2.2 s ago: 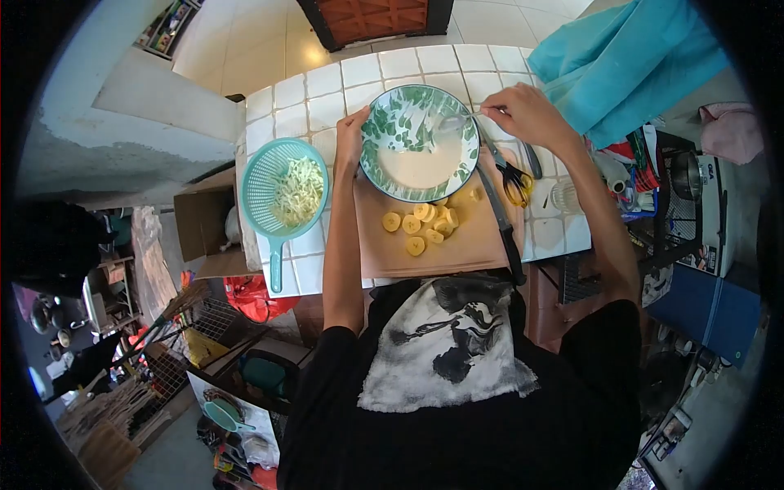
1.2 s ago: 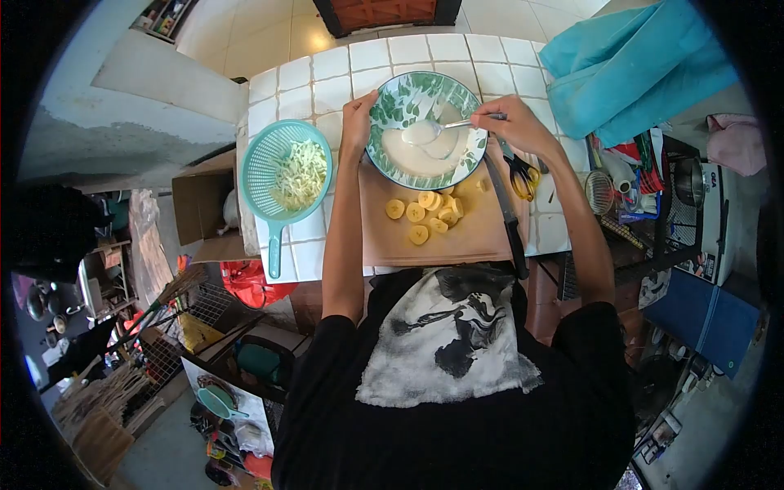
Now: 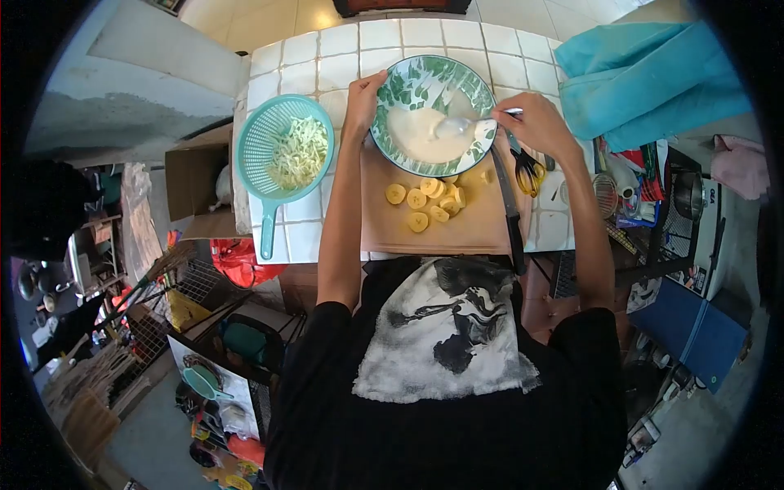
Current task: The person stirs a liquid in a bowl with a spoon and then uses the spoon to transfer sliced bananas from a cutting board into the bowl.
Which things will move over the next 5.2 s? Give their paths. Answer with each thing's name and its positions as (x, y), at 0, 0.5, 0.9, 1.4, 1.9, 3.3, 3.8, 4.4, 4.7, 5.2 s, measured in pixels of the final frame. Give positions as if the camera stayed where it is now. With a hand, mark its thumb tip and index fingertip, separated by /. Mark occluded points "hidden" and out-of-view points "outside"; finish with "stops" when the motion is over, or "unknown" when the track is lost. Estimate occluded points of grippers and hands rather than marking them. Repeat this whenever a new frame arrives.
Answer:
metal spoon: (475, 120) (463, 133) (496, 113) (463, 113) (500, 116) (491, 124) (471, 130) (438, 117) (464, 109) (465, 115)
right hand: (497, 116)/(499, 111) (486, 131)/(485, 129) (517, 111)/(516, 109) (483, 112)/(483, 110) (520, 114)/(518, 110) (511, 123)/(511, 122) (492, 124)/(493, 123) (455, 117)/(454, 114) (483, 111)/(483, 110) (489, 117)/(489, 114)

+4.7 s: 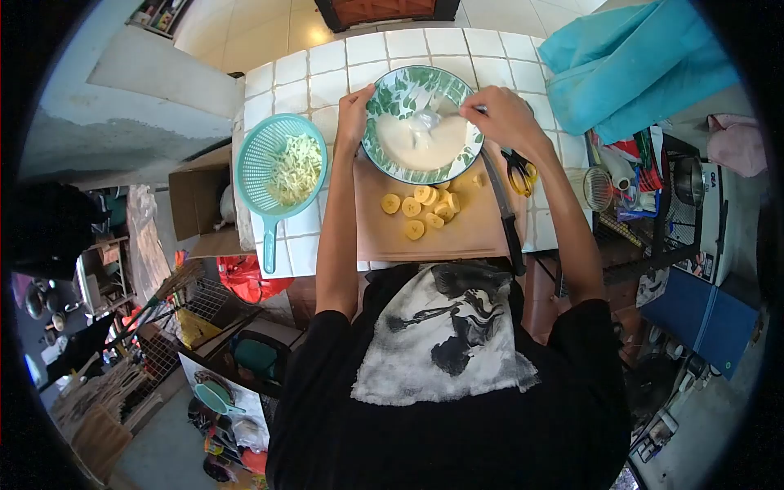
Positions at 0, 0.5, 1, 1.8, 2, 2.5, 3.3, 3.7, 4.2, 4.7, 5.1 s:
metal spoon: (448, 115) (451, 121) (421, 106) (430, 89) (419, 130) (432, 120) (438, 112) (444, 114) (425, 132) (445, 103) (476, 90)
right hand: (467, 115)/(467, 114) (473, 121)/(474, 118) (438, 105)/(439, 100) (444, 91)/(444, 89) (436, 120)/(437, 116) (450, 112)/(449, 109) (457, 105)/(459, 101) (462, 107)/(461, 106) (447, 124)/(447, 121) (464, 97)/(463, 96) (495, 88)/(495, 86)

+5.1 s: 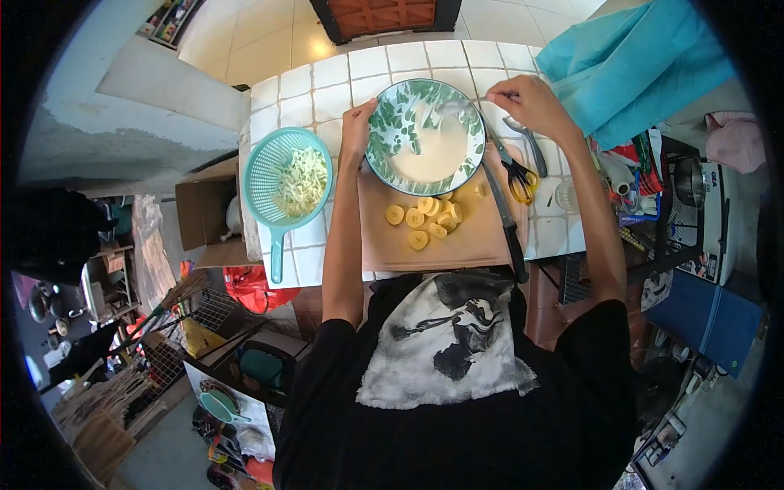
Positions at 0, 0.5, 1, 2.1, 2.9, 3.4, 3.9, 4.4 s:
metal spoon: (475, 102) (469, 149) (452, 126) (483, 135) (458, 126) (470, 127) (457, 121) (449, 132)
right hand: (493, 99)/(493, 97) (482, 147)/(480, 146) (477, 123)/(473, 125) (503, 128)/(504, 129) (482, 123)/(479, 123) (491, 122)/(492, 120) (477, 117)/(476, 113) (470, 124)/(469, 120)

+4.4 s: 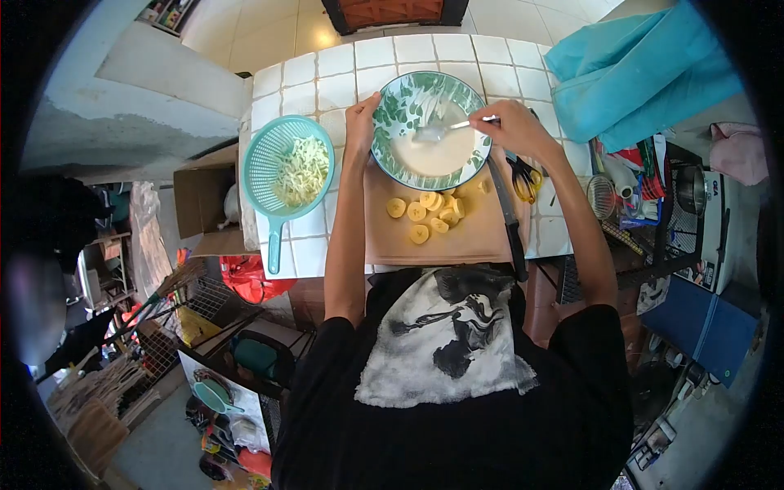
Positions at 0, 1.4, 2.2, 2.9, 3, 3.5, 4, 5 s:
metal spoon: (454, 126) (462, 124) (488, 102) (441, 140) (438, 138) (464, 136) (460, 131) (454, 159)
right hand: (477, 119)/(475, 115) (483, 126)/(482, 126) (507, 93)/(508, 89) (454, 138)/(453, 136) (454, 137)/(453, 136) (481, 137)/(482, 135) (481, 138)/(480, 136) (473, 158)/(473, 153)

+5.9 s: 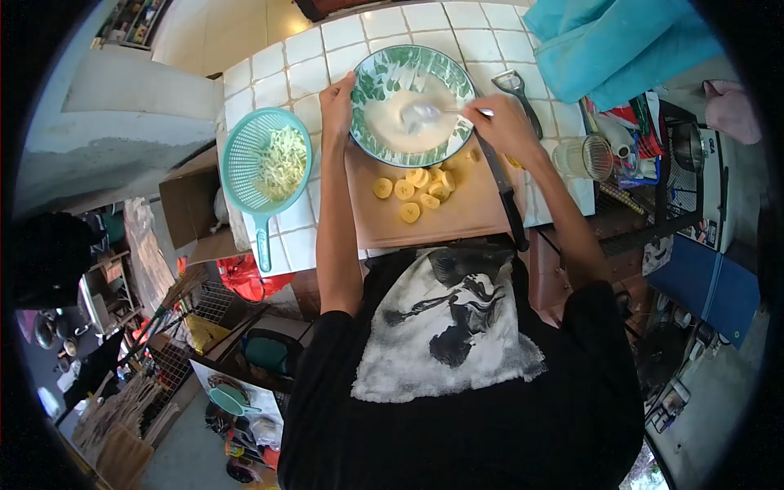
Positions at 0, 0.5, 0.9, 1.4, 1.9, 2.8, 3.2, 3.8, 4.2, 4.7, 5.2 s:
green and white patterned bowl: (412, 105) (408, 100) (415, 86) (412, 91) (418, 97) (409, 95) (411, 93) (411, 96) stops
metal spoon: (447, 113) (468, 74) (478, 47) (470, 124) (460, 102) (462, 153) (492, 101) (448, 133) (448, 107) (468, 112) (455, 104)
left hand: (351, 75)/(365, 85) (346, 66)/(362, 74) (347, 45)/(364, 59) (344, 53)/(361, 61) (350, 56)/(369, 65) (344, 61)/(358, 70) (341, 51)/(357, 61) (344, 53)/(360, 64) (347, 54)/(365, 64) (347, 56)/(365, 65) (340, 59)/(358, 68)
right hand: (461, 115)/(462, 113) (490, 81)/(491, 79) (498, 60)/(496, 55) (482, 112)/(481, 108) (482, 84)/(478, 83) (509, 131)/(512, 128) (530, 88)/(533, 86) (472, 122)/(475, 129) (488, 93)/(486, 100) (502, 88)/(501, 86) (480, 84)/(487, 83)

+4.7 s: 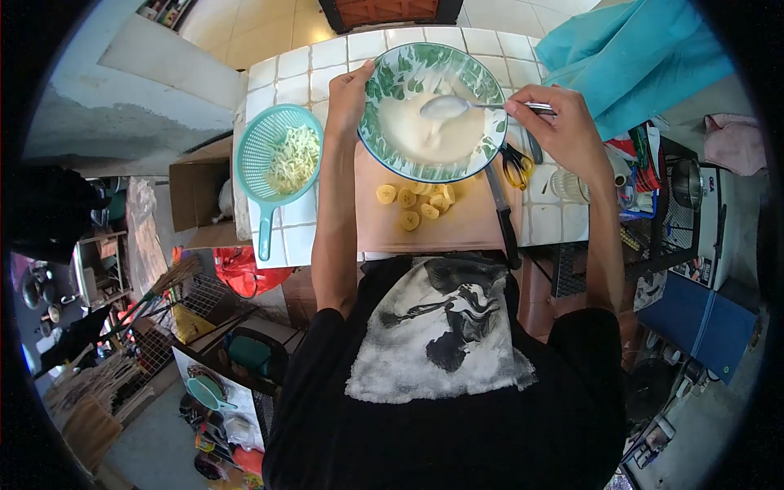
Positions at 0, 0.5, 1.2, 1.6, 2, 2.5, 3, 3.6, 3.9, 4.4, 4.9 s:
green and white patterned bowl: (431, 113) (427, 112) (406, 106) (399, 106) (406, 110) (406, 111) (394, 104) (410, 108) (407, 108) (399, 105) (412, 109)
metal spoon: (483, 107) (469, 110) (433, 89) stops
small banana end piece: (478, 176) (478, 176) (478, 176) (475, 173) (485, 125) (433, 123) (433, 123) (433, 123) (433, 123) (433, 123) hidden
round banana slice: (448, 194) (448, 194) (448, 194) (448, 194) (448, 194) (448, 194) (454, 187) (421, 130) (411, 126) stops
round banana slice: (439, 202) (439, 202) (439, 202) (439, 202) (439, 202) (439, 202) (439, 202) (439, 202) (439, 202) (446, 205) (449, 126)
left hand: (371, 63)/(386, 75) (365, 66)/(380, 76) (337, 71)/(352, 79) (329, 73)/(345, 79) (338, 73)/(354, 81) (340, 74)/(356, 82) (323, 73)/(339, 80) (344, 71)/(359, 78) (339, 73)/(355, 80) (329, 73)/(343, 79) (347, 70)/(363, 78)
right hand: (512, 106)/(511, 105) (492, 102)/(499, 103) (513, 125)/(512, 111) (481, 178)/(480, 167) (484, 135)/(482, 117) (503, 132)/(496, 115) (455, 196)/(458, 186) (439, 118)/(435, 101) (479, 149)/(479, 136) (447, 212)/(461, 206) (446, 119)/(460, 117)

